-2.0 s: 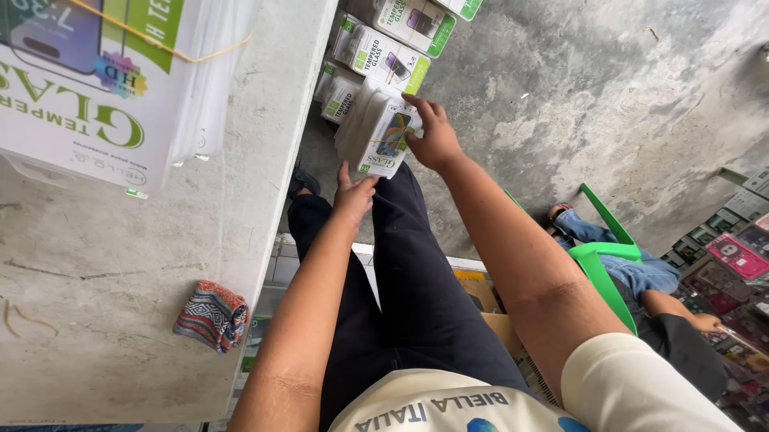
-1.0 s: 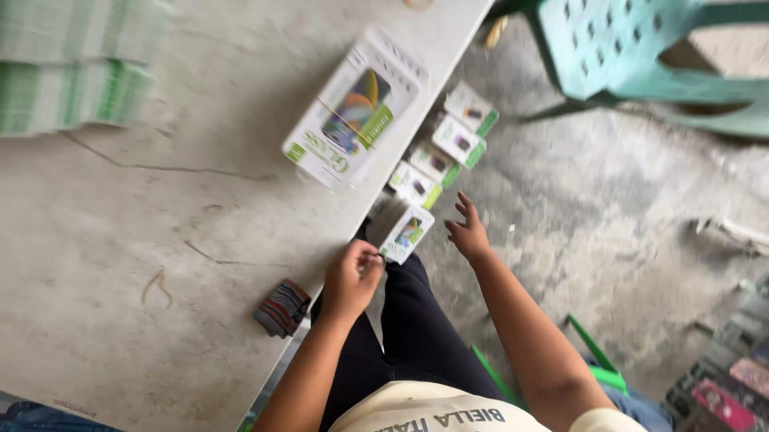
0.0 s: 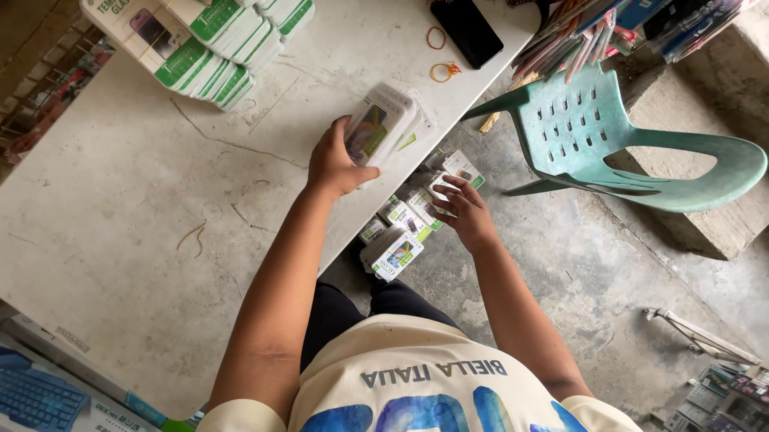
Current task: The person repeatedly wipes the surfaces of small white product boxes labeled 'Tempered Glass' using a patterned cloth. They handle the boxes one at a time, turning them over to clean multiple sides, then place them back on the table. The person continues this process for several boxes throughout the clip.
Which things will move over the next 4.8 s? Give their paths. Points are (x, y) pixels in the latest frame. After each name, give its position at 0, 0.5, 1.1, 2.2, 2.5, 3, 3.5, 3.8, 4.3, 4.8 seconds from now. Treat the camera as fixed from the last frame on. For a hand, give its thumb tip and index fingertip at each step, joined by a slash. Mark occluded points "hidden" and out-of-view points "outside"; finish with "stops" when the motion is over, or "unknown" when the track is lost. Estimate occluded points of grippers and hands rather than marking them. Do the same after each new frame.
stack of white tempered glass boxes: (377, 126) (364, 217) (298, 315) (227, 353) (230, 361) (193, 387) (236, 371) (207, 370) (152, 406) outside
left hand: (375, 170)/(351, 119) (353, 295)/(323, 230) outside/(166, 386) (212, 407)/(122, 408) (221, 406)/(144, 394) outside (230, 418)/(163, 391) outside/(95, 425) outside outside
right hand: (449, 196)/(446, 177) (409, 240)/(383, 226) (316, 333)/(297, 324) (222, 371)/(179, 363) (215, 379)/(178, 374) (217, 352)/(211, 349) (230, 324)/(234, 320) (284, 284)/(285, 291) (291, 264)/(292, 261) (251, 313)/(245, 298)

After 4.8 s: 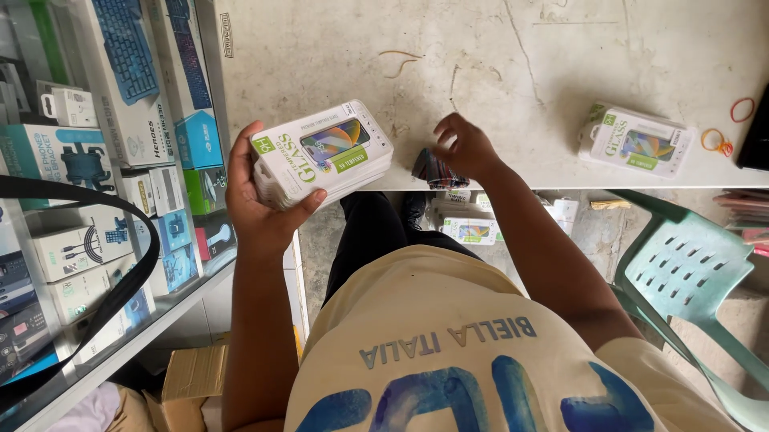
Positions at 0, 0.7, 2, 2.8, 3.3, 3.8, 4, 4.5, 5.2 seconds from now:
stack of white tempered glass boxes: (322, 154) (366, 140) hidden (418, 201) stops
patterned cloth: (437, 169) (490, 135) (531, 138) (502, 134) (481, 184) (473, 162) (463, 174) (465, 174) (456, 199)
white tempered glass box: hidden hidden (447, 132) (393, 147) (425, 151) (441, 143) (425, 150) (454, 153) (431, 148)
left hand: (329, 194)/(259, 127) (376, 180)/(333, 108) (430, 189)/(383, 78) (359, 120)/(408, 125) (397, 122)/(439, 123) (416, 127)/(442, 118) (393, 130)/(418, 112) (429, 139)/(452, 126) (440, 127)/(408, 69)
right hand: (436, 150)/(440, 133) (474, 147)/(477, 111) (485, 150)/(481, 139) (502, 160)/(517, 147) (500, 202)/(491, 173) (468, 175)/(485, 152) (471, 188)/(467, 165) (455, 181)/(454, 153) (417, 223)/(455, 179)

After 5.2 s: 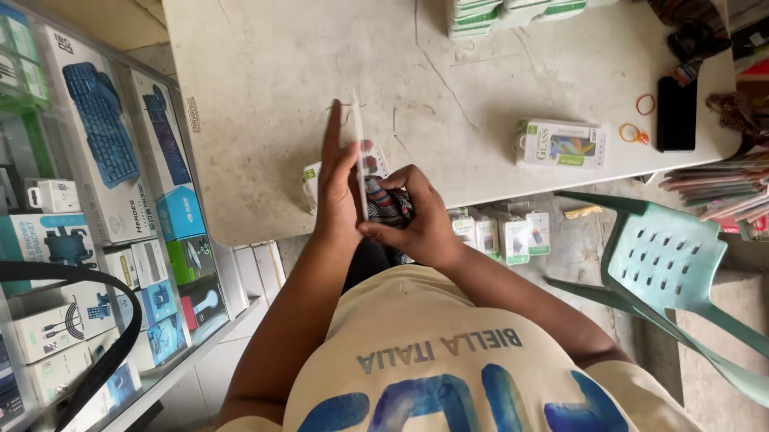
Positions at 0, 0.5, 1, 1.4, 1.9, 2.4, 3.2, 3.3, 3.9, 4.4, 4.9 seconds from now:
patterned cloth: (387, 202) (376, 216) (388, 190) (376, 172) (367, 163) (374, 148) (350, 152) (360, 145) (376, 146) (365, 175) (397, 251)
white tempered glass box: (358, 162) (347, 156) (372, 189) (373, 190) (373, 213) (357, 195) (336, 223) (344, 218) (336, 204) (317, 207) (338, 215)
left hand: (357, 140)/(332, 105) (312, 126)/(355, 127) (340, 157)/(369, 154) (343, 159)/(378, 147) (367, 187)/(375, 172) (353, 172)/(348, 171) (334, 194)/(327, 210) (329, 192)/(334, 198) (329, 179)/(315, 199) (297, 176)/(296, 193) (321, 154)/(318, 174)
right hand: (358, 229)/(384, 185) (371, 226)/(365, 204) (384, 194)/(378, 173) (372, 177)/(363, 159) (373, 170)/(354, 158) (373, 158)/(379, 164) (359, 157)/(341, 165) (370, 143)/(353, 153) (375, 146)/(360, 131) (370, 174)/(352, 165) (401, 260)/(378, 255)

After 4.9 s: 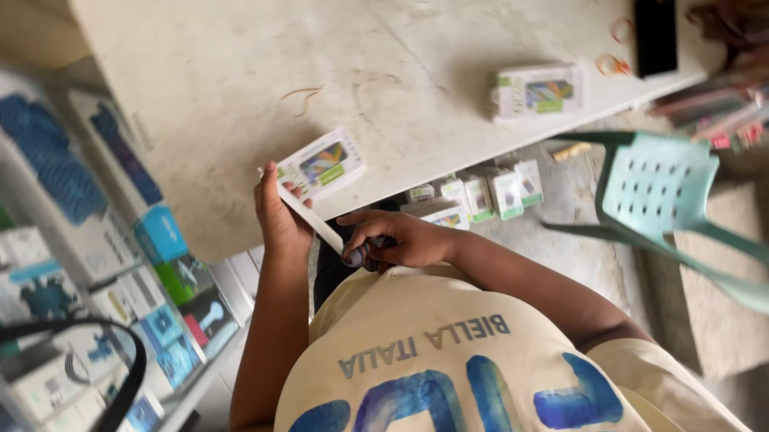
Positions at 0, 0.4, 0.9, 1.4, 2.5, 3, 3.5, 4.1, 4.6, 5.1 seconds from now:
patterned cloth: (367, 250) (477, 184) (520, 189) (388, 186) (394, 173) (346, 180) (350, 181) (350, 174) (350, 149) (351, 138)
white tempered glass box: (306, 214) (413, 133) (465, 119) stops
white tempered glass box: hidden hidden hidden (322, 172) (309, 151) (308, 167) (319, 179) (333, 173) (335, 183) (344, 193)
left hand: (268, 159)/(271, 179) (419, 82)/(405, 92) (456, 121)/(455, 109) (311, 216)/(274, 175) (314, 158)/(318, 138) (257, 160)/(308, 130) (267, 166)/(303, 148) (292, 153)/(337, 146) (297, 154)/(324, 129) (319, 172)/(332, 131)
right hand: (373, 256)/(348, 256) (477, 184)/(472, 161) (526, 186)/(530, 178) (388, 190)/(380, 171) (398, 183)/(382, 165) (334, 189)/(345, 169) (345, 183)/(347, 165) (346, 166)/(343, 155) (342, 154)/(339, 135) (349, 131)/(335, 117)

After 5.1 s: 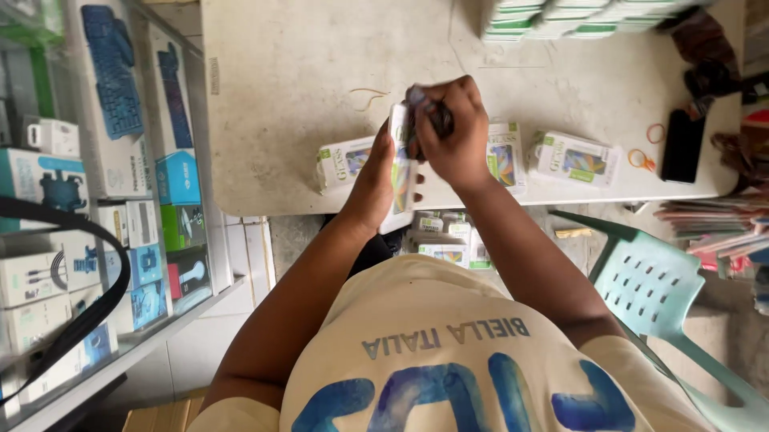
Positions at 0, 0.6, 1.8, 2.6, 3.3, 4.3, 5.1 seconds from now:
patterned cloth: (427, 118) (439, 158) (404, 161) (395, 141) (387, 125) (405, 144) (498, 213)
white tempered glass box: (399, 167) (377, 135) (395, 147) (364, 167) (338, 188) (325, 189) (502, 158)
left hand: (389, 138)/(406, 112) (381, 131)/(371, 116) (359, 126)/(394, 158) (359, 165)/(375, 143) (328, 172)/(366, 164) (349, 164)/(337, 159) (471, 187)/(464, 165)
right hand: (426, 112)/(421, 95) (419, 171)/(438, 148) (394, 157)/(401, 162) (382, 143)/(377, 128) (388, 126)/(370, 121) (403, 141)/(384, 138) (501, 209)/(503, 200)

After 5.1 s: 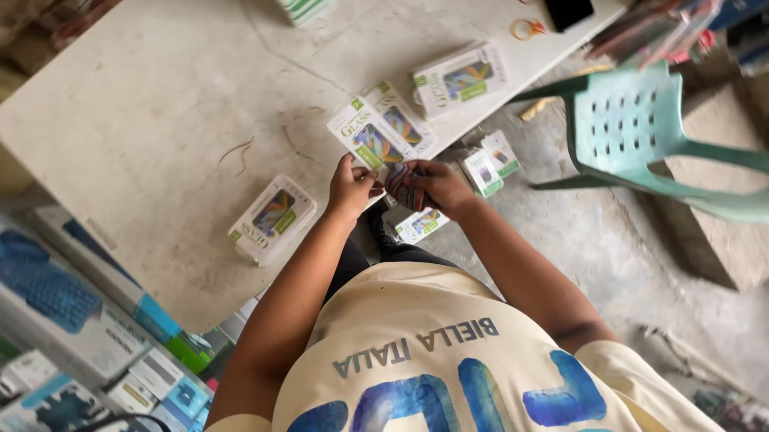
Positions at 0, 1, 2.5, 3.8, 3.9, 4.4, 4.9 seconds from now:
patterned cloth: (406, 185) (302, 218) (254, 234) (250, 242) (244, 241) (245, 280) (251, 270)
white tempered glass box: hidden (263, 226) (221, 226) (229, 241) (223, 244) (195, 245) (227, 237)
left hand: (372, 173)/(355, 156) (267, 268)/(223, 240) (253, 215)/(245, 198) (177, 259)/(217, 205) (168, 261)/(206, 207) (126, 263)/(187, 215) (168, 252)/(240, 211)
right hand: (405, 180)/(403, 170) (299, 221)/(285, 211) (259, 251)/(224, 223) (257, 261)/(243, 242) (255, 254)/(238, 240) (251, 296)/(242, 276) (252, 287)/(242, 260)

